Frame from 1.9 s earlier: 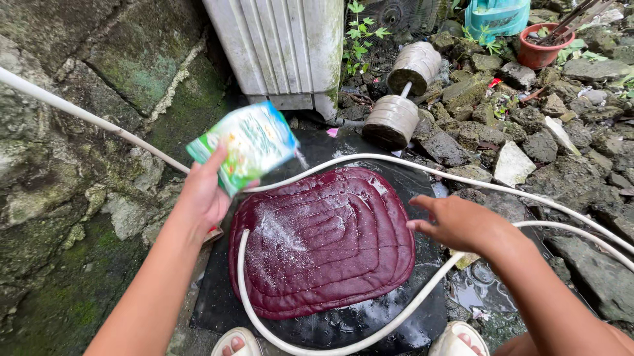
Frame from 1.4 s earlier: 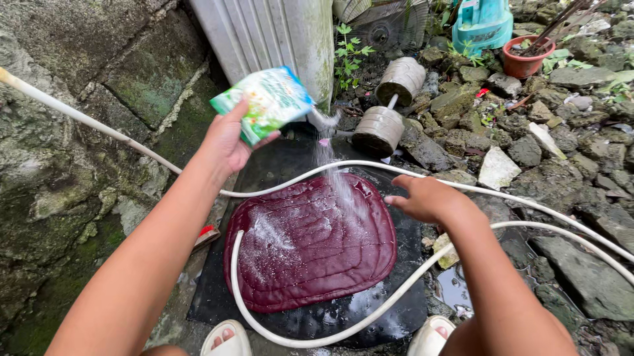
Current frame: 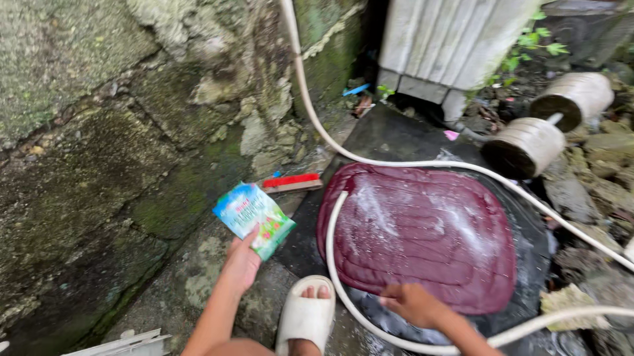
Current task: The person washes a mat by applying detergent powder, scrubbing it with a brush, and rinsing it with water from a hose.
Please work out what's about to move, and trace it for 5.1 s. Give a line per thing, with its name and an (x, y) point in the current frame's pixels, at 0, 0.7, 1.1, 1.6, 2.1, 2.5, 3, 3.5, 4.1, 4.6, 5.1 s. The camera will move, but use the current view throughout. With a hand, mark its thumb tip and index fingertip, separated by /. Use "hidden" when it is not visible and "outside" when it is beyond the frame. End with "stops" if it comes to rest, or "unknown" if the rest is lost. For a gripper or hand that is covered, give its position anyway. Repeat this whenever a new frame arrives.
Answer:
detergent powder packet: (254, 220) (239, 192) stops
wooden scrub brush with red bristles: (291, 183) (291, 183) (291, 183) (345, 181) (390, 187) (397, 190) (382, 187) (427, 228) (443, 217) stops
white water hose: (347, 302) (315, 248) (334, 258) (318, 260) (328, 271) stops
left hand: (259, 228)/(261, 220) (232, 220)/(223, 219) (276, 236)/(274, 234) (313, 237)/(302, 225) (326, 230)/(324, 213) (329, 238)/(324, 212) stops
right hand: (381, 300)/(385, 297) (315, 257)/(320, 251) (317, 185)/(316, 176) (363, 170)/(367, 173) (386, 202)/(394, 175) (398, 203)/(400, 183) (390, 203)/(389, 189) (422, 245)/(433, 225) (358, 211)/(373, 191) (377, 210)/(395, 195) (367, 228)/(377, 208)

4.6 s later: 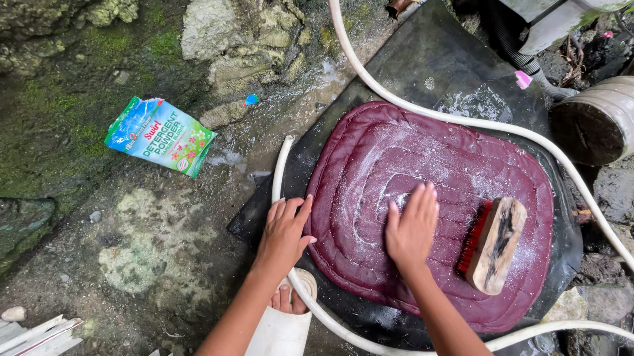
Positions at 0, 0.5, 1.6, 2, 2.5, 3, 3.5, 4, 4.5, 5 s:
wooden scrub brush with red bristles: (493, 245) (493, 245) (493, 245) (507, 238) (435, 202) (435, 202) (435, 202) (435, 202) (412, 200) (410, 197)
left hand: (312, 238)/(310, 196) (312, 239)/(308, 197) (325, 241)/(312, 200) (349, 261)/(336, 202) (352, 266)/(331, 200) (350, 268)/(328, 200) (347, 269)/(329, 201) (349, 267)/(330, 200) (354, 267)/(338, 200) (373, 220)/(355, 204)
right hand: (389, 203)/(421, 182) (368, 230)/(390, 199) (371, 232)/(394, 203) (460, 245)/(521, 234) (454, 246)/(487, 232) (465, 180)/(501, 168) (460, 231)/(489, 208) (430, 191)/(460, 166) (505, 178)/(539, 173) (387, 193)/(404, 157)

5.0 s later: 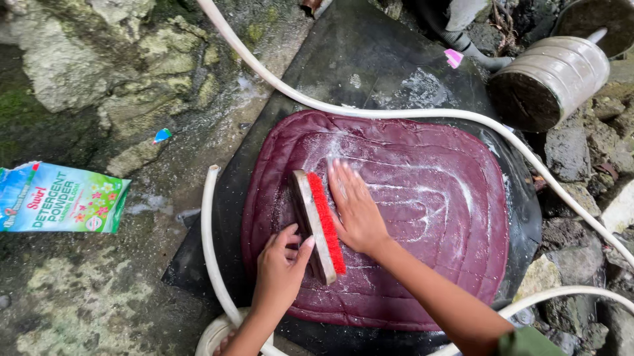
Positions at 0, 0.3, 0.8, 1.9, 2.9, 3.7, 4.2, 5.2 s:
wooden scrub brush with red bristles: (318, 225) (303, 228) (260, 278) (204, 277) (161, 224) stops
left hand: (311, 239)/(293, 222) (314, 238)/(302, 238) (265, 291)/(281, 276) (203, 301)/(217, 275) (271, 284)/(274, 258) (305, 266)/(297, 263) (332, 275)/(338, 270) (357, 314)/(348, 285)
right hand: (327, 203)/(339, 162) (335, 153)/(371, 128) (312, 127)/(323, 94) (290, 214)/(303, 172) (301, 303)/(299, 267) (411, 265)/(429, 243) (406, 272)/(425, 250) (403, 273)/(424, 249)

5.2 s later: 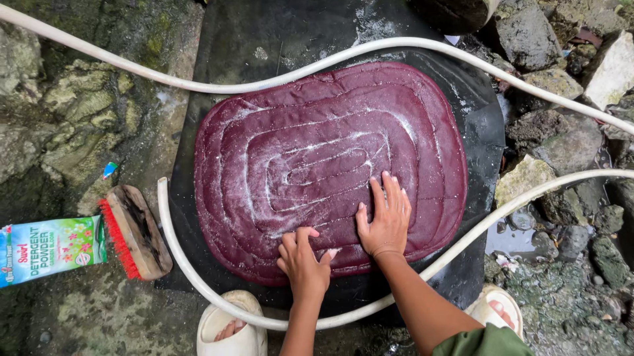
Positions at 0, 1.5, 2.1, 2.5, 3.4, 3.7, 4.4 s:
left hand: (332, 256)/(313, 234) (336, 255)/(262, 214) (335, 254)/(259, 209) (335, 254)/(261, 208) (337, 251)/(265, 206) stops
right hand: (362, 208)/(374, 180) (369, 209)/(372, 189) (369, 195)/(370, 165) (372, 179)/(384, 150) (405, 150)/(407, 124) (434, 130)/(425, 132) (436, 172)/(442, 157)

